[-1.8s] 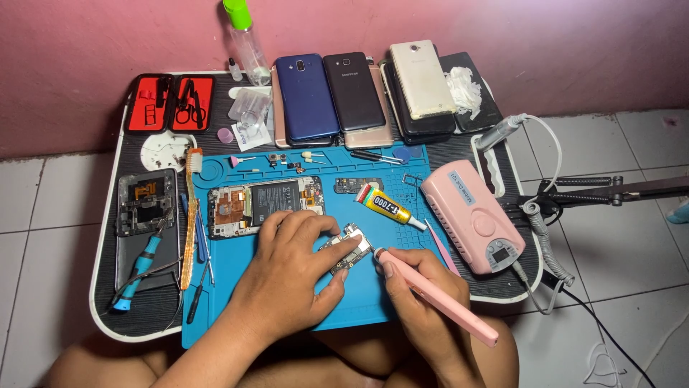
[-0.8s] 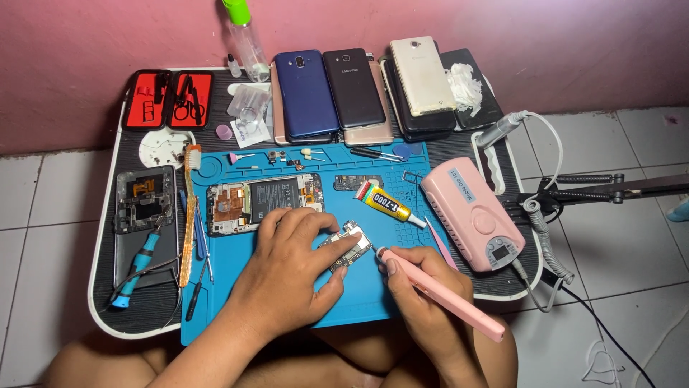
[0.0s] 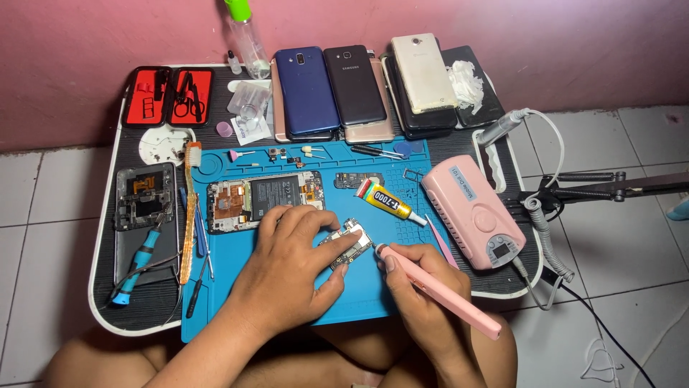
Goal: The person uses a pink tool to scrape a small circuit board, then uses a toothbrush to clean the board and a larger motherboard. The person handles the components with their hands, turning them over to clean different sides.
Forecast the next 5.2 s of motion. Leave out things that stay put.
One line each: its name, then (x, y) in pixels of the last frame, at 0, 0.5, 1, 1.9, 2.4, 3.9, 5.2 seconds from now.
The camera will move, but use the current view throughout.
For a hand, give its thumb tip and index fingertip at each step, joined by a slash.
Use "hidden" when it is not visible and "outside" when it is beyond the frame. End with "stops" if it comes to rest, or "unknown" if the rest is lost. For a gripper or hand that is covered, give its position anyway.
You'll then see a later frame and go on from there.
pink pen-shaped rotary tool: (438, 291) (437, 291) (438, 294) (289, 373) outside outside (312, 372)
orange toothbrush: (191, 212) (191, 212) (191, 212) (191, 212) (192, 210) (384, 341) (409, 272)
left hand: (341, 268)/(356, 236) (341, 268)/(356, 236) (341, 270)/(356, 238) (249, 307)/(324, 277) (164, 361)/(194, 299) (317, 353)/(328, 301) (322, 346)/(344, 293)
right hand: (389, 260)/(388, 251) (389, 260)/(388, 249) (394, 260)/(390, 243) (299, 356)/(270, 311) (169, 189)/(221, 191) (404, 349)/(379, 319) (420, 286)/(404, 258)

